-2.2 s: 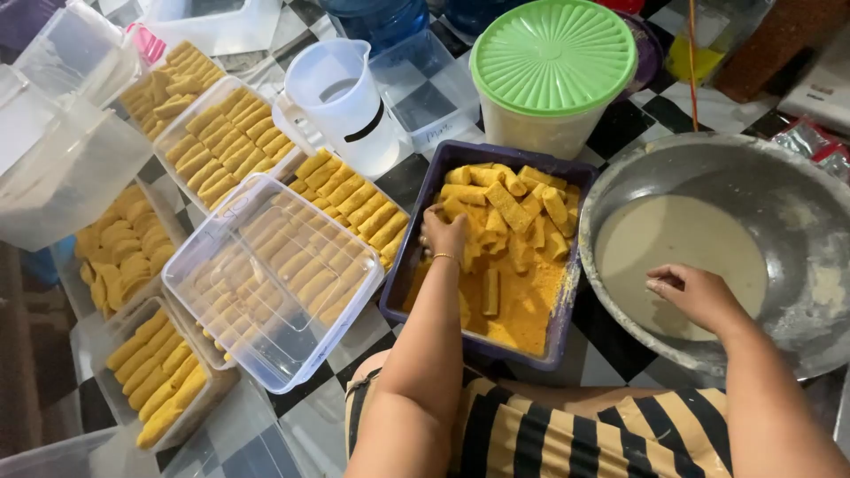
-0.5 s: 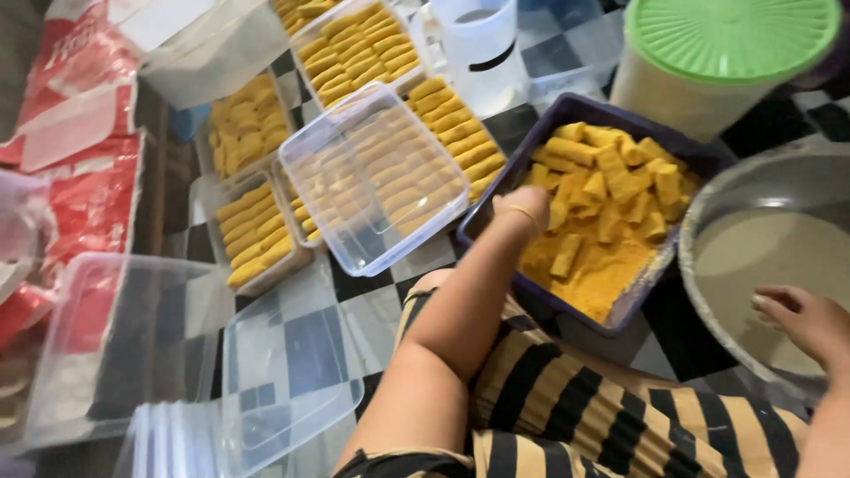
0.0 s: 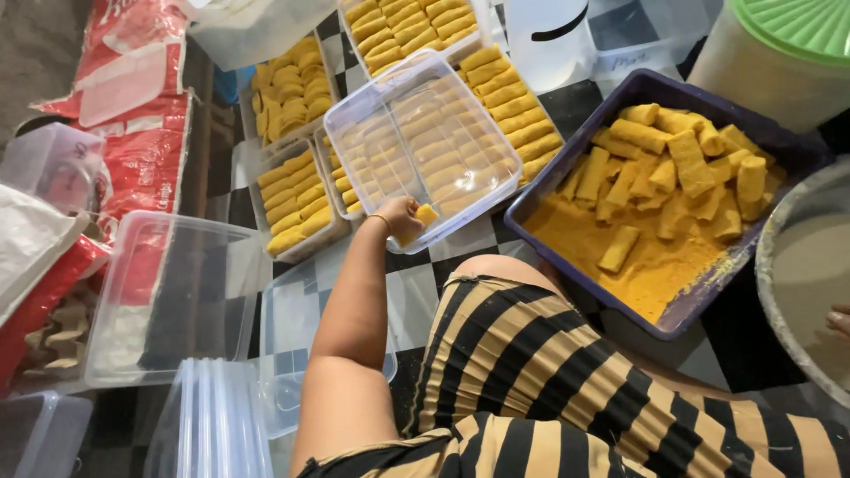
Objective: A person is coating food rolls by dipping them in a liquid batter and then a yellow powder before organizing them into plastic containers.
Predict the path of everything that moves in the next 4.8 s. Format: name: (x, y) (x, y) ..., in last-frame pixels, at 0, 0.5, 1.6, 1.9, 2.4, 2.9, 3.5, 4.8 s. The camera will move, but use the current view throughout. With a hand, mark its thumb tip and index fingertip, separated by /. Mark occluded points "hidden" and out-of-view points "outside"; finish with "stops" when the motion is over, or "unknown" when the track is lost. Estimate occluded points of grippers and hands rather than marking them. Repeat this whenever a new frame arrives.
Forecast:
yellow crumb-coated roll: (424, 214) (427, 222) (442, 244) stops
yellow crumb-coated roll: (619, 248) (619, 248) (642, 213) (478, 175) (469, 207) (462, 217) hidden hidden
yellow crumb-coated roll: hidden hidden hidden hidden hidden hidden (537, 134) (503, 186)
left hand: (426, 234)/(423, 215) (439, 222)/(424, 209) (618, 231)/(635, 202) (481, 189)/(474, 163) (468, 219)/(466, 210) (624, 179)/(593, 173) (534, 132)/(529, 109) (500, 199)/(506, 173)

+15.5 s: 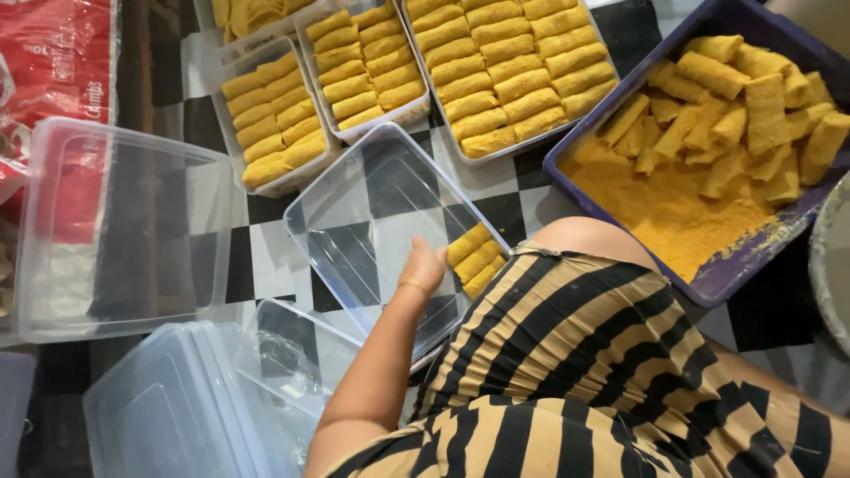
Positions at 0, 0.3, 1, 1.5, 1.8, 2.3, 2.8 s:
yellow crumb-coated roll: hidden hidden hidden (660, 174) (648, 170) (644, 186) (644, 186)
left hand: (446, 248)/(426, 246) (469, 272)/(468, 267) (585, 178)/(596, 163) (672, 127)/(666, 164) (669, 140)/(653, 159) (645, 130)/(624, 129) (652, 112)/(654, 89)

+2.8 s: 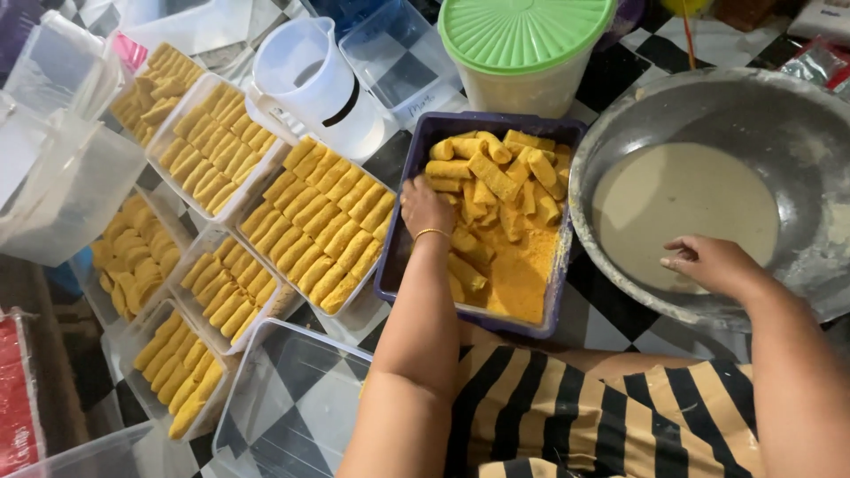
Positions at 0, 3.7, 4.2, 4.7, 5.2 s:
yellow crumb-coated roll: hidden (465, 236) (465, 236) (477, 240) (474, 266)
yellow crumb-coated roll: hidden (465, 259) (465, 259) (465, 259) (468, 283)
left hand: (434, 200)/(426, 184) (346, 338)/(343, 340) (315, 316)/(311, 315) (464, 255)/(472, 239) (457, 262)/(466, 258)

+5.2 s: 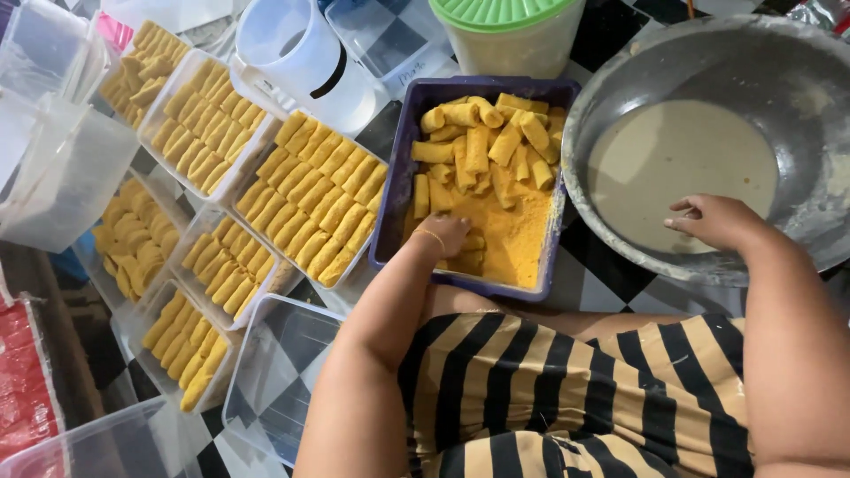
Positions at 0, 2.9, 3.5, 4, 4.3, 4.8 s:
yellow crumb-coated roll: (471, 242) (319, 335) stops
yellow crumb-coated roll: (466, 259) (334, 339) stops
yellow crumb-coated roll: hidden hidden hidden hidden (445, 220) (463, 217)
left hand: (453, 238)/(463, 234) (300, 314)/(294, 306) (441, 180)/(435, 169) (446, 213)/(442, 220) (452, 219)/(446, 224) (473, 235)/(456, 217)
right hand: (666, 221)/(673, 210) (684, 221)/(687, 211) (675, 232)/(682, 222) (667, 231)/(676, 220) stops

